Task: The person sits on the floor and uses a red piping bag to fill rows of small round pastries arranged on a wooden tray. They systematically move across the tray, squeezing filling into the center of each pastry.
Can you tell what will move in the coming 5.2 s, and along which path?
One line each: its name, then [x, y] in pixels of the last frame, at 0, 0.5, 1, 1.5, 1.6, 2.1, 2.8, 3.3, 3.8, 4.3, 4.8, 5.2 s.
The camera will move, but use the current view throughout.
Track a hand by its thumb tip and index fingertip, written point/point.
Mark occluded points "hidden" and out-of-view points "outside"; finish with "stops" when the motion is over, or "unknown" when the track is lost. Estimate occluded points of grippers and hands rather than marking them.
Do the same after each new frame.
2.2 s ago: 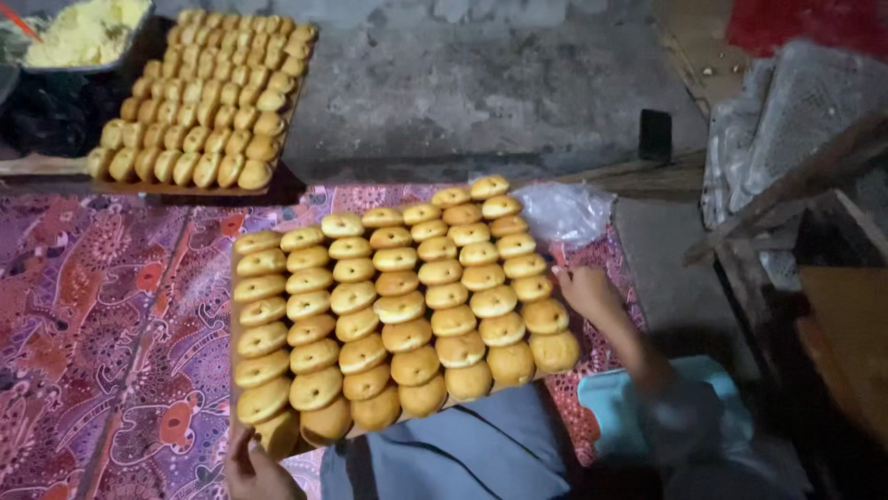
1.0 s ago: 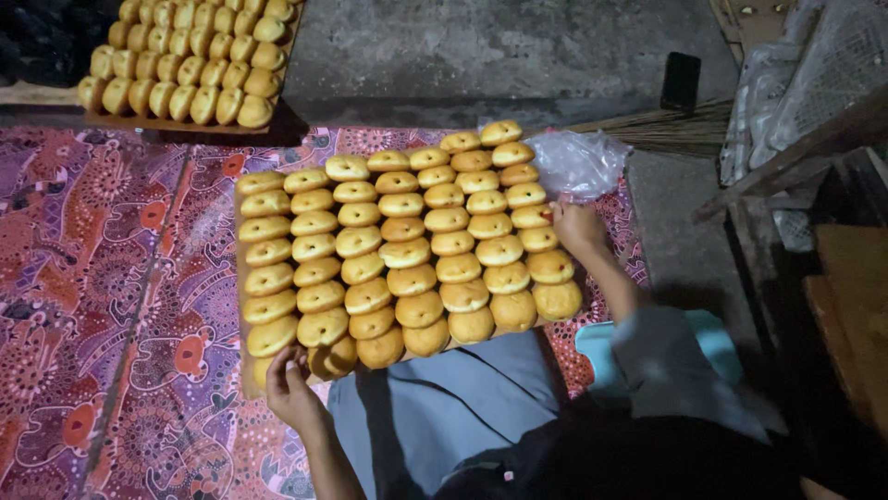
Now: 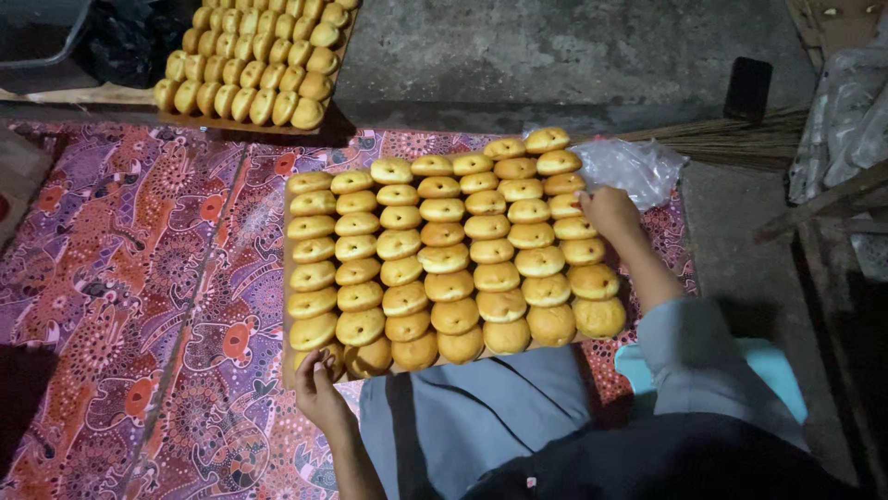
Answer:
red piping bag: [581, 200] [574, 206] [579, 204] [571, 172] [571, 172] [570, 179] [572, 179] [575, 181] [572, 182] [598, 181] [536, 230] [527, 266]
left hand: [317, 364]/[316, 350] [320, 362]/[320, 350] [329, 356]/[329, 344] [384, 310]/[385, 299] [392, 303]/[393, 292] [388, 306]/[389, 295] [380, 313]/[381, 302] [372, 320]/[373, 309] [366, 321]/[368, 310] [392, 303]/[392, 292] [540, 279]/[537, 255] [522, 307]/[514, 298]
right hand: [576, 193]/[592, 204] [574, 194]/[586, 212] [581, 191]/[592, 208] [569, 171]/[586, 181] [567, 170]/[581, 182] [570, 171]/[575, 182] [572, 171]/[582, 185] [574, 176]/[587, 185] [573, 177]/[588, 185] [590, 151]/[592, 162] [536, 187]/[535, 184] [502, 276]/[520, 246]

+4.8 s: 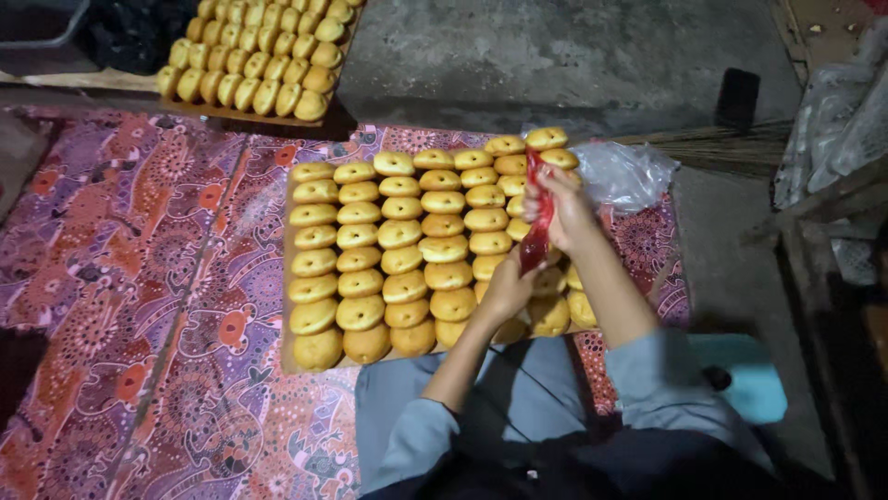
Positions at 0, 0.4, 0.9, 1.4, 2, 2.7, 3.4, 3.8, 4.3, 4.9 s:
red piping bag: [538, 215] [529, 251] [552, 276] [552, 276] [623, 210] [606, 185] [566, 158] [569, 163] [573, 162] [579, 161]
left hand: [541, 264]/[539, 240] [523, 292]/[516, 284] [533, 325]/[530, 328] [559, 336]/[541, 323] [404, 388]/[400, 380] stops
right hand: [540, 172]/[538, 170] [504, 260]/[522, 232] [539, 267]/[538, 265] [552, 256]/[552, 268] [615, 177]/[608, 174] [568, 151]/[573, 158] [558, 161]/[571, 157] [568, 155]/[584, 160] [573, 153]/[586, 159] [580, 143]/[590, 147]

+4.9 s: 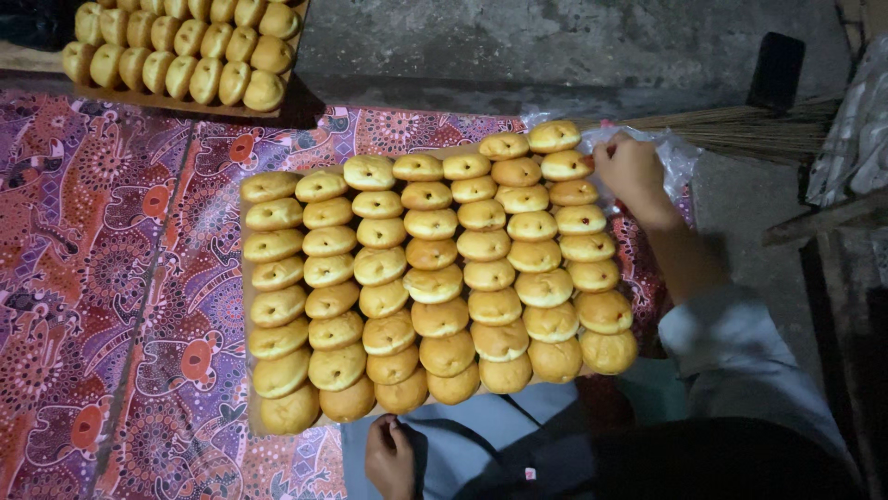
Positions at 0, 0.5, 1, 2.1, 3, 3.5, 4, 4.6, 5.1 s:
red piping bag: [594, 164] [579, 135] [576, 133] [622, 168] [578, 415] [555, 467] [515, 439] [508, 414] [510, 417]
left hand: [392, 423]/[390, 418] [391, 428]/[389, 423] [390, 429]/[389, 423] [396, 422]/[395, 415] [446, 397]/[446, 395] [413, 407]/[416, 403] [510, 431]/[510, 411] [516, 454]/[511, 453] [516, 459]/[514, 455]
right hand: [596, 144]/[607, 148] [577, 124]/[591, 129] [570, 126]/[586, 132] [637, 140]/[637, 143] [597, 398]/[581, 384] [571, 456]/[549, 425] [528, 420]/[518, 406] [505, 391]/[496, 386] [503, 381]/[498, 384]

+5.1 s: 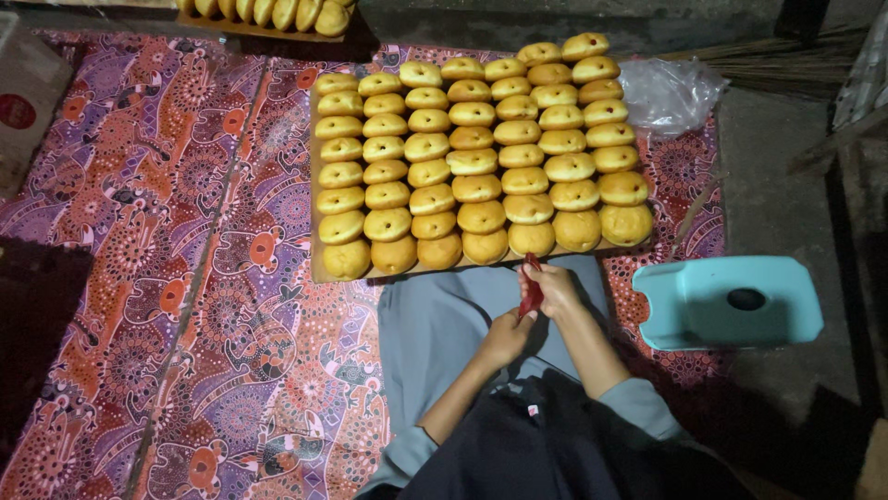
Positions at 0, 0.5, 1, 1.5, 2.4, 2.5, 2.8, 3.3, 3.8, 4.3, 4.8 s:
red piping bag: [530, 290] [531, 291] [530, 293] [532, 290] [548, 240] [548, 240] [548, 236] [540, 227] [540, 226] [542, 229] [548, 237]
left hand: [533, 313]/[532, 318] [535, 316]/[533, 322] [534, 317]/[533, 325] [537, 321]/[537, 329] [556, 281]/[557, 284] [555, 279]/[557, 283] [554, 275]/[557, 281] stops
right hand: [526, 266]/[521, 270] [532, 263]/[524, 272] [531, 264]/[523, 272] [531, 264]/[523, 269] [535, 234]/[537, 238] [536, 232]/[537, 237] [539, 227]/[540, 238] [529, 223]/[543, 234] [534, 221]/[543, 235] [538, 221]/[547, 235] [535, 232]/[538, 235]

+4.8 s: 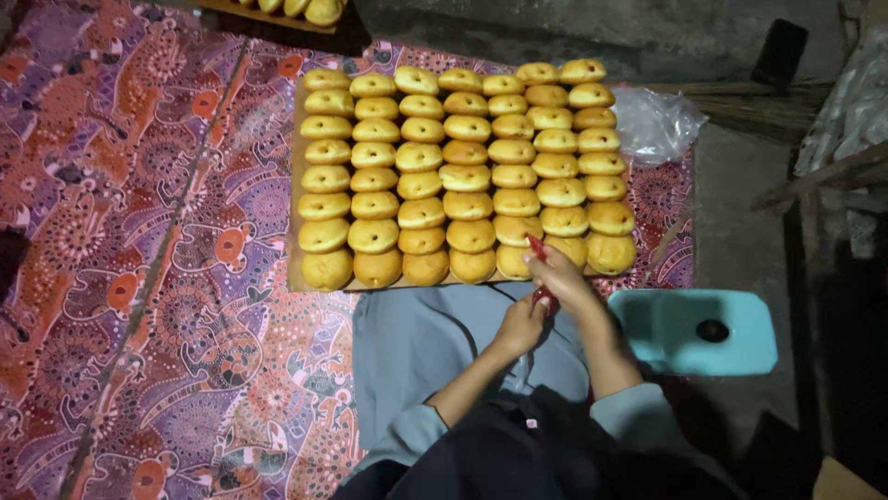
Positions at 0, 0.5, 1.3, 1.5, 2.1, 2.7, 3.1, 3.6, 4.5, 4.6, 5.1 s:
red piping bag: [538, 264] [541, 287] [539, 201] [525, 188] [521, 161] [536, 141] [531, 125] [521, 149] [519, 162] [517, 166] [526, 233]
left hand: [544, 299]/[546, 304] [544, 304]/[547, 315] [518, 254]/[517, 261] [511, 225]/[511, 225] [509, 170]/[510, 174] [521, 161]/[514, 159] [521, 158]/[513, 148] [508, 171]/[511, 189] [522, 219]/[518, 222] [520, 232]/[515, 236] [533, 294]/[532, 297]
right hand: [526, 257]/[527, 259] [541, 291]/[524, 275] [558, 156]/[543, 153] [541, 155]/[520, 154] [537, 164]/[502, 162] [529, 140]/[509, 135] [527, 125]/[513, 129] [530, 153]/[510, 159] [512, 160]/[518, 171] [510, 168]/[515, 176] [524, 251]/[509, 235]

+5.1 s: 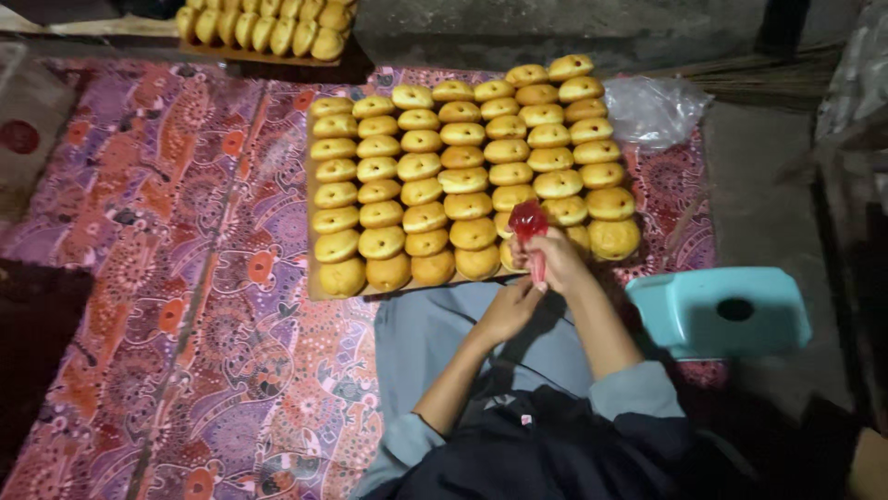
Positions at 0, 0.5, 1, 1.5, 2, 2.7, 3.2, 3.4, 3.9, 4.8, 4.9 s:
red piping bag: [529, 226] [542, 216] [541, 222] [543, 226] [587, 264] [552, 217] [550, 226] [550, 225] [554, 226] [556, 222] [559, 218]
left hand: [539, 286]/[540, 290] [546, 290]/[543, 291] [549, 309]/[548, 308] [553, 324]/[552, 321] [596, 303]/[604, 295] [605, 280]/[614, 286] [573, 272]/[571, 282] stops
right hand: [527, 244]/[512, 230] [535, 242]/[538, 240] [537, 242]/[525, 214] [539, 250]/[528, 216] [544, 215]/[543, 214] [542, 224]/[552, 217] [524, 225]/[549, 219] [527, 223]/[551, 219] [537, 223]/[559, 223] [539, 222]/[557, 224] [543, 219]/[559, 221]

